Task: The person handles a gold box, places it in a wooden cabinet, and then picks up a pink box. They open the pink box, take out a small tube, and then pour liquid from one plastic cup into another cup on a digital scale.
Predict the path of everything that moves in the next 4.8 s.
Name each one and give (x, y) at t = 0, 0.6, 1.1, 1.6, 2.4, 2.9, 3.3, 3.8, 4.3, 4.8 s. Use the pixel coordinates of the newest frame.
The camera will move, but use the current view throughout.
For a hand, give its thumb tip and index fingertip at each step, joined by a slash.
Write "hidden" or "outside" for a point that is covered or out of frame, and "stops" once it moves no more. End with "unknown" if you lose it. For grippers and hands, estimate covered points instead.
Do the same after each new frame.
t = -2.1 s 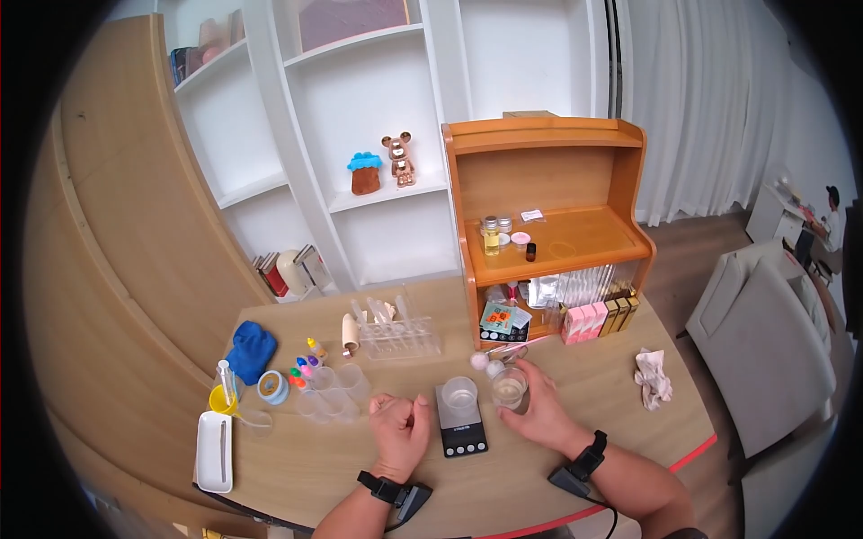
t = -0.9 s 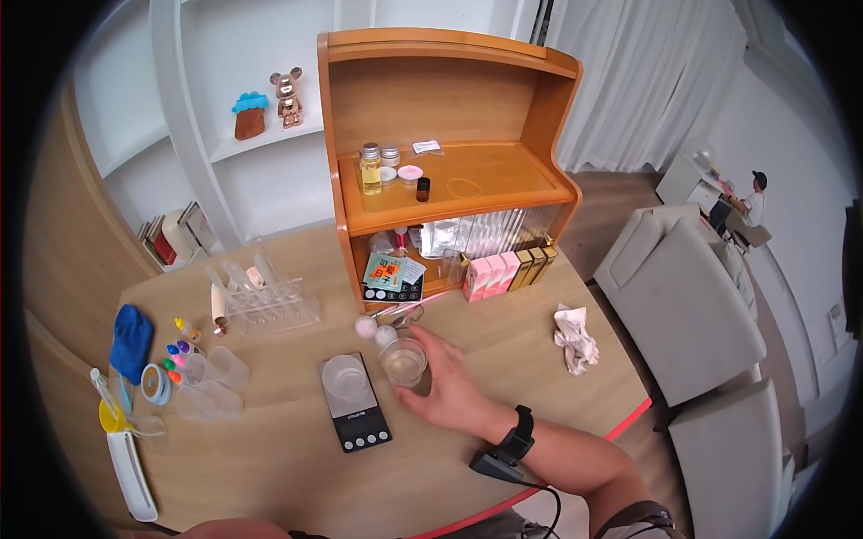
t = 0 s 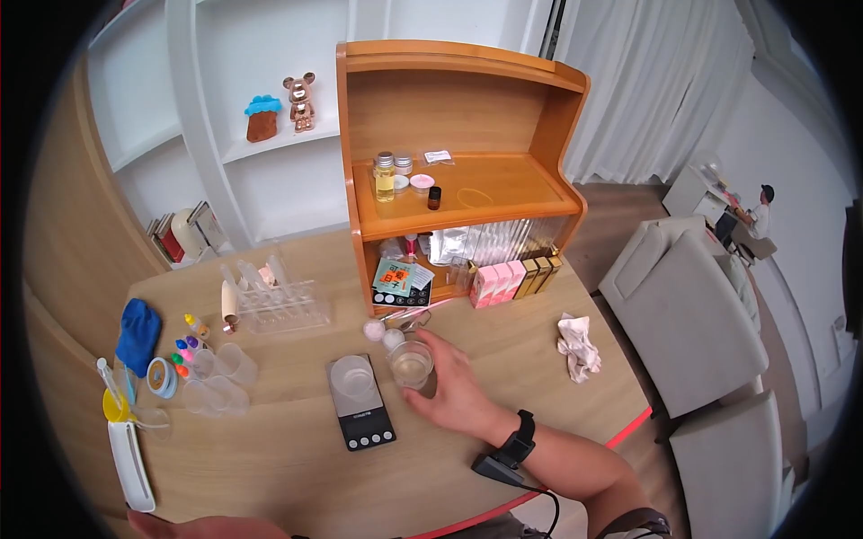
right hand: (406, 391)/(420, 329) (404, 390)/(417, 330) (402, 392)/(417, 338) (400, 393)/(412, 348) (403, 391)/(417, 352) (403, 392)/(416, 350) (403, 393)/(417, 349) (403, 393)/(418, 349) (403, 393)/(415, 349) (406, 397)/(409, 350)

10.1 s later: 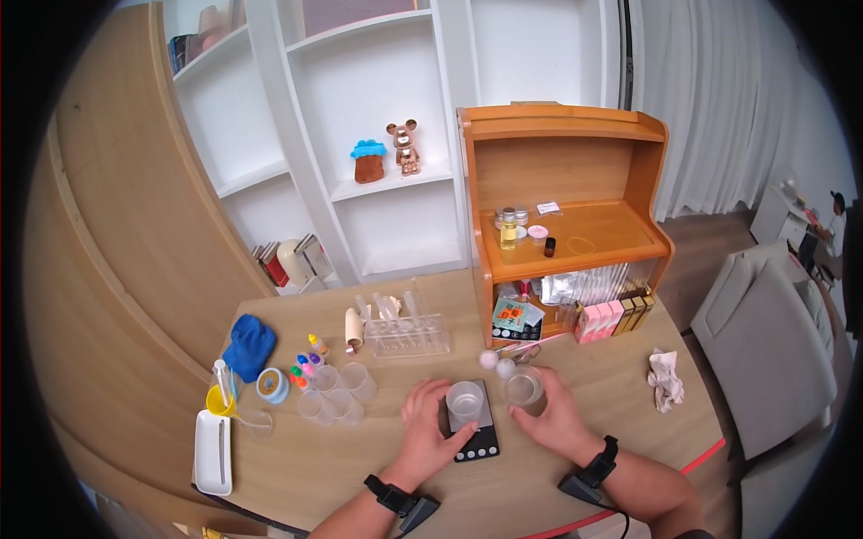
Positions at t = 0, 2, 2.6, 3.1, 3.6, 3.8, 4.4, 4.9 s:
clear plastic cup with liquid: (525, 391) (506, 386) (506, 388) (507, 388) (506, 388) (506, 389) (513, 392) (515, 391)

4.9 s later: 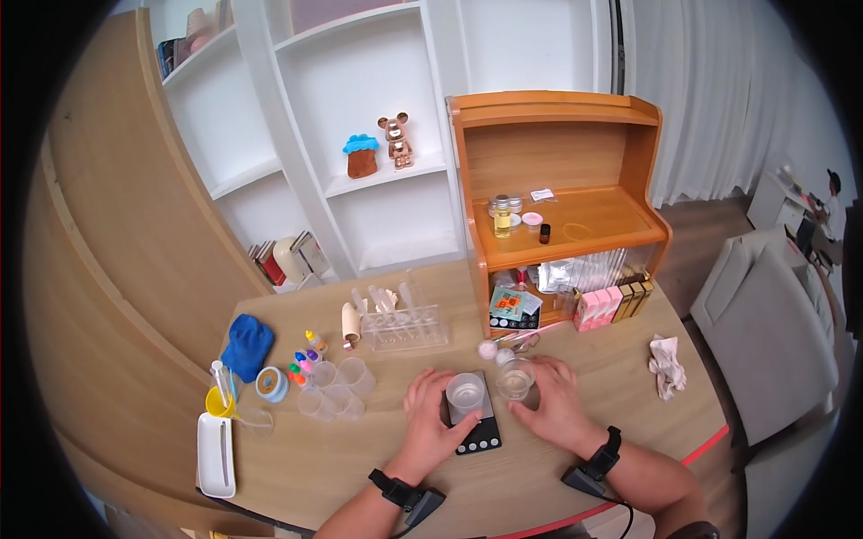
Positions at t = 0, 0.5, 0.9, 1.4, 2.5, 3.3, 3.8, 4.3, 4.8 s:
clear plastic cup: (465, 395) (435, 377) (466, 377) (494, 376) (473, 389) (468, 383) (450, 352) (458, 348) (458, 348)
left hand: (476, 415)/(457, 379) (452, 394)/(426, 369) (463, 398)/(455, 361) (476, 398)/(492, 362) (481, 409)/(462, 377) (477, 402)/(458, 368) (465, 367)/(441, 341) (448, 374)/(415, 345) (372, 381)/(345, 356)

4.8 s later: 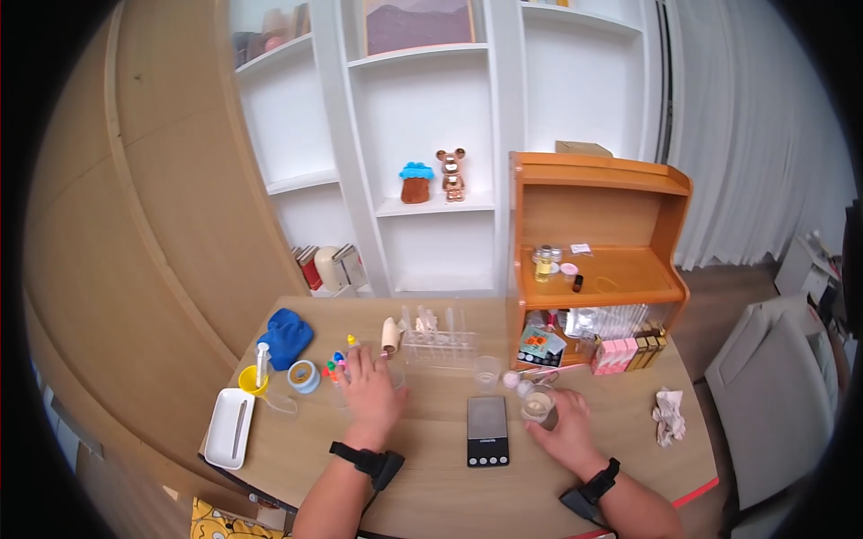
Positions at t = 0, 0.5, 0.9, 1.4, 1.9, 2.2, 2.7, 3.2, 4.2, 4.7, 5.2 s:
clear plastic cup: (390, 379) (492, 412) (491, 413) (491, 413) (492, 413) (486, 408) (449, 381) (456, 375) stops
clear plastic cup: (372, 404) (372, 404) (372, 404) (372, 404) (372, 404) (372, 404) (372, 404) (372, 404) (372, 404) (382, 406) (445, 408)
left hand: (402, 390)/(383, 363) (497, 429)/(488, 391) (499, 432)/(487, 399) (499, 431)/(487, 398) (499, 430)/(487, 397) (491, 425)/(477, 395) (459, 392)/(443, 369) (462, 392)/(438, 360) (374, 418)/(370, 385) (381, 423)/(380, 382) (447, 427)/(442, 387)

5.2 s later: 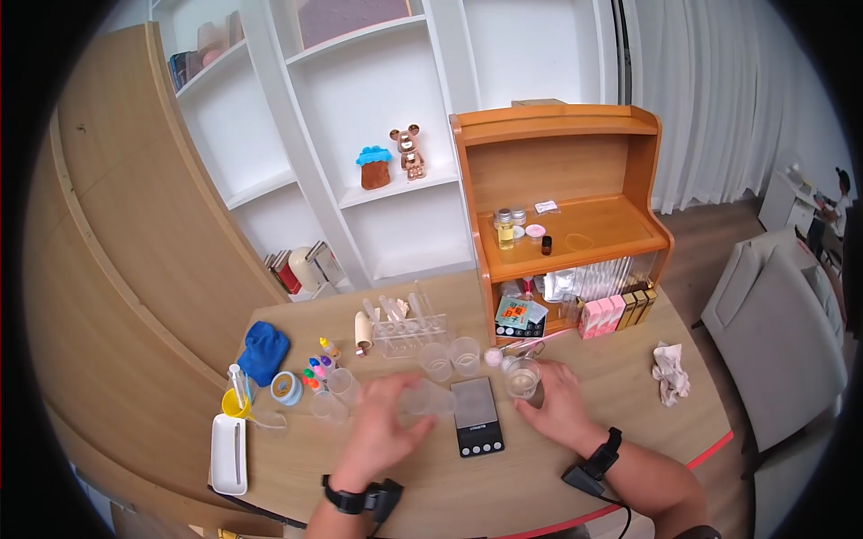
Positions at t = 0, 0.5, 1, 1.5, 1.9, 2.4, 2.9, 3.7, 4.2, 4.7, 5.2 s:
clear plastic cup: (423, 402) (472, 400) (470, 397) (469, 396) (469, 397) (469, 397) (474, 401) (435, 387) (406, 370) stops
left hand: (429, 422)/(415, 381) (483, 419)/(461, 380) (480, 418)/(460, 384) (480, 417)/(460, 384) (481, 417)/(460, 382) (481, 415)/(463, 382) (483, 421)/(467, 386) (452, 404)/(428, 377) (419, 386)/(393, 364) (419, 386)/(389, 360) (388, 387)/(352, 355)
right hand: (518, 404)/(529, 367) (518, 401)/(531, 364) (510, 401)/(516, 360) (510, 401)/(510, 359) (510, 400)/(520, 362) (518, 396)/(529, 361) (517, 402)/(516, 364) (521, 400)/(534, 365) stops

